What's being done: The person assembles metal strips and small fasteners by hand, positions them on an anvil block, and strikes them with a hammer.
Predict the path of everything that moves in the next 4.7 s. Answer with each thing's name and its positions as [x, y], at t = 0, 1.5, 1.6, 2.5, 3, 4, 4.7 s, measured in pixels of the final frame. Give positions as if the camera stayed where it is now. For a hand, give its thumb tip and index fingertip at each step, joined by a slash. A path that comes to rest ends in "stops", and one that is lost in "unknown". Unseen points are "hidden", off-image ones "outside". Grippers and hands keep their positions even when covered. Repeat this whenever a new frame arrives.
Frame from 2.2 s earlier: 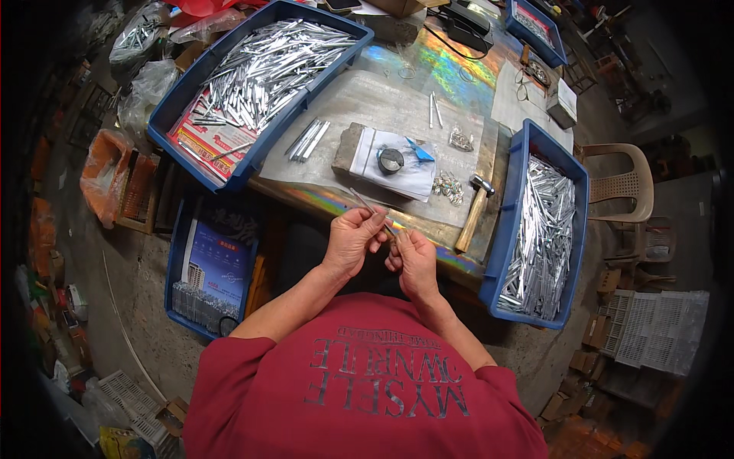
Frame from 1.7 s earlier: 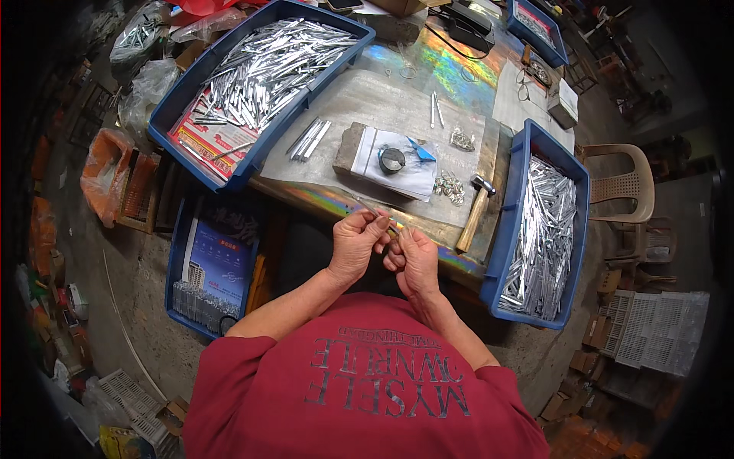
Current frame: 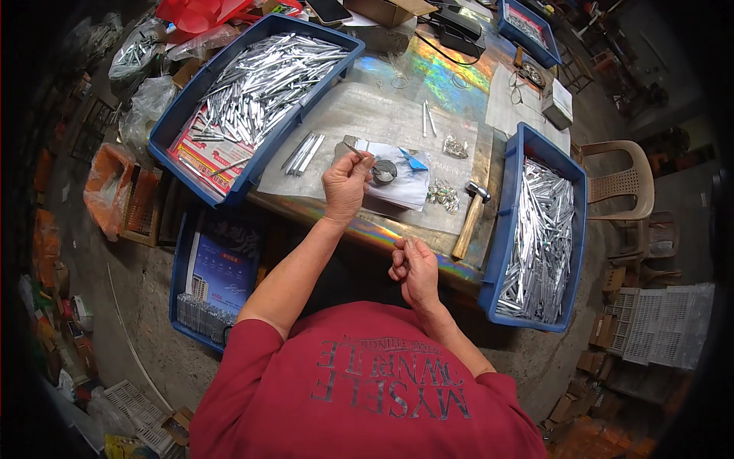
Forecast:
wooden-handled hammer: [471, 217] [471, 217] [471, 217] [431, 177] [464, 157] [476, 210] [474, 215]
slim silver metal strip: [360, 155] [392, 180] [393, 180] [396, 181] [396, 181] [389, 176] [409, 227]
left hand: [371, 157]/[372, 157] [391, 171]/[387, 166] [391, 171]/[386, 166] [388, 171]/[387, 168] [389, 172]/[387, 169] [389, 169]/[386, 166] [404, 223]/[403, 219]

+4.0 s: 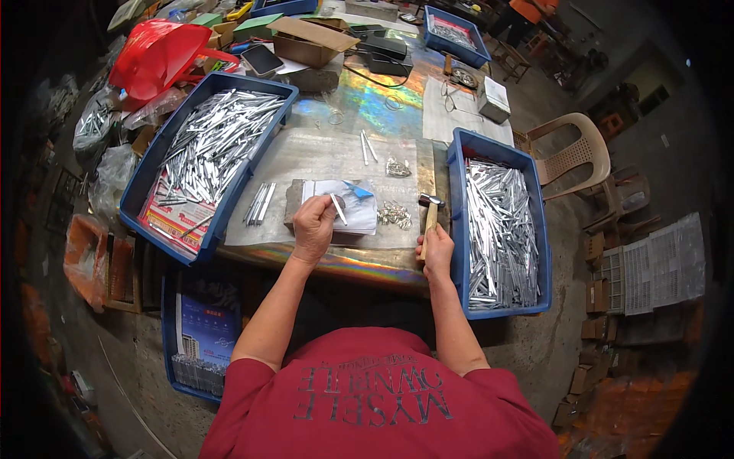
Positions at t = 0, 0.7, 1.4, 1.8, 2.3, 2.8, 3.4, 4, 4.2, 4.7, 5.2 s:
slim silver metal strip: [338, 209] [366, 252] [371, 260] [357, 246] hidden hidden hidden hidden hidden hidden hidden
slim silver metal strip: [196, 227] [196, 227] [196, 227] [196, 227] [196, 227] [196, 227] [237, 233] [301, 241] [331, 247] [337, 252] [333, 254]
left hand: [337, 203]/[334, 201] [361, 249]/[359, 246] [368, 264]/[367, 259] [350, 258]/[345, 255] [259, 213]/[255, 214] [232, 207]/[230, 209] [194, 215]/[194, 212] [301, 235]/[306, 229] [330, 245]/[333, 239] [349, 260]/[352, 260] [342, 259]/[345, 262]
right hand: [430, 227]/[427, 221] [376, 262]/[380, 239] [379, 257]/[379, 252] [383, 244]/[371, 242] [385, 256]/[375, 257] [386, 257]/[377, 260] [387, 261]/[377, 264] [360, 268]/[353, 272] [354, 270]/[346, 276] [382, 256]/[379, 256] [392, 254]/[391, 235]

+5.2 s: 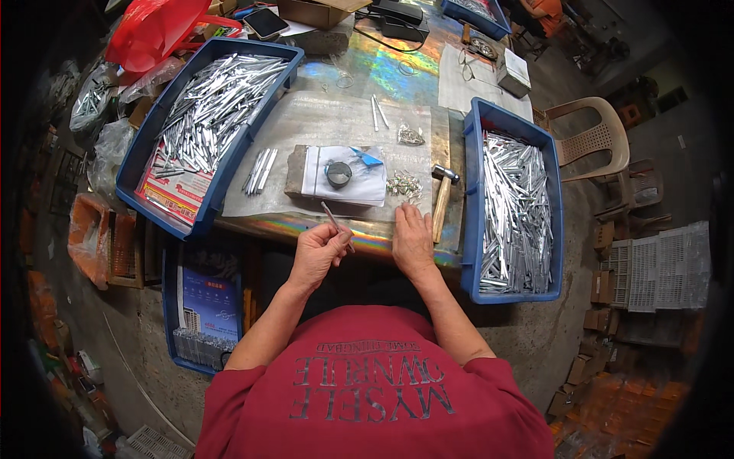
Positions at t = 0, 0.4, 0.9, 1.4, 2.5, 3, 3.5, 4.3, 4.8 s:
slim silver metal strip: [337, 226] [336, 226] [335, 225] [335, 226] [333, 227] [338, 230] [343, 231] [344, 230] [348, 236]
left hand: [347, 232]/[350, 235] [345, 230]/[349, 237] [345, 231]/[348, 237] [346, 232]/[349, 238] [347, 235]/[347, 243] [347, 236]/[348, 244] [352, 240]/[357, 245] [352, 244]/[353, 247] [356, 249]/[356, 253]
right hand: [401, 227]/[401, 207] [425, 210]/[425, 199] [401, 228]/[400, 209] [426, 210]/[426, 201] [411, 205]/[413, 204] [409, 202]/[410, 200] [387, 219]/[386, 226] [362, 241]/[364, 240] [363, 247]/[364, 245]

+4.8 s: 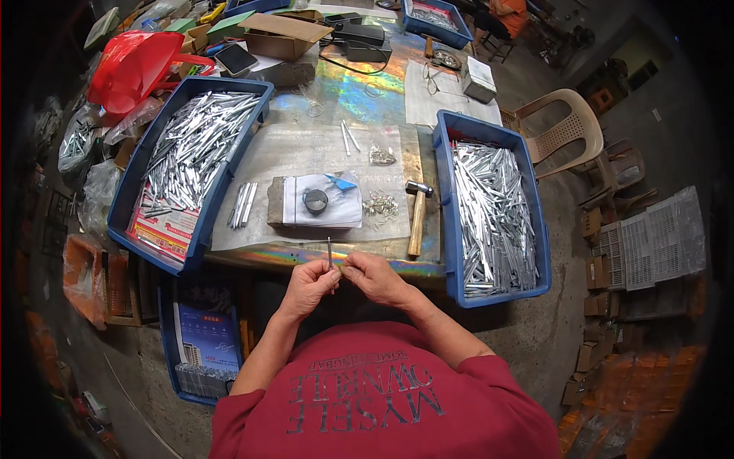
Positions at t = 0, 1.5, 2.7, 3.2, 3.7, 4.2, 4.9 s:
slim silver metal strip: [330, 259] hidden [317, 259] [305, 243] [287, 196] [296, 194] [318, 191]

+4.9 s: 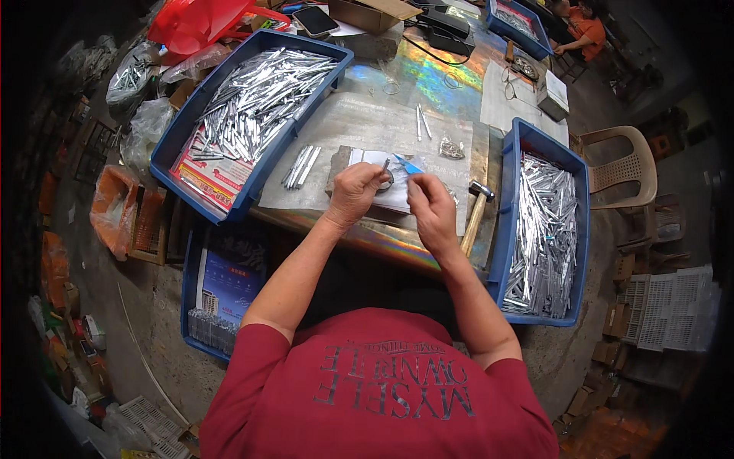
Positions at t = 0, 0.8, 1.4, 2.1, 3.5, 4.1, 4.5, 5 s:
wooden-handled hammer: [475, 217] [475, 217] [478, 212] [420, 175] [482, 211] [474, 217] stops
slim silver metal strip: [384, 169] [383, 183] [388, 187] [389, 187] [381, 178] [376, 212] [405, 249] [410, 243]
left hand: [387, 176]/[383, 173] [383, 175]/[379, 173] [386, 177]/[383, 174] [386, 179]/[383, 175] [378, 168]/[378, 166] [387, 204]/[383, 203] [400, 245]/[401, 236] [408, 247]/[405, 241]
right hand: [411, 185]/[410, 184] [384, 201]/[385, 184] [470, 230]/[485, 219] [435, 222]/[438, 181] [480, 221]/[480, 210] [465, 232]/[478, 220] [405, 250]/[404, 234] [412, 241]/[415, 237]

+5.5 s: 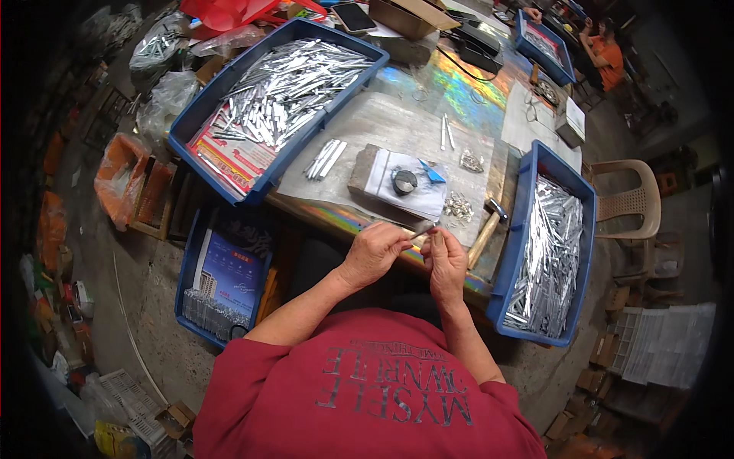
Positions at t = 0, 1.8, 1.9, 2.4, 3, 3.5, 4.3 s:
left hand: [409, 243]/[405, 240] [232, 174]/[235, 169] [233, 174]/[237, 167] [221, 162]/[225, 157] [231, 147]/[231, 137] [227, 122]/[220, 116] [226, 139]/[229, 135]

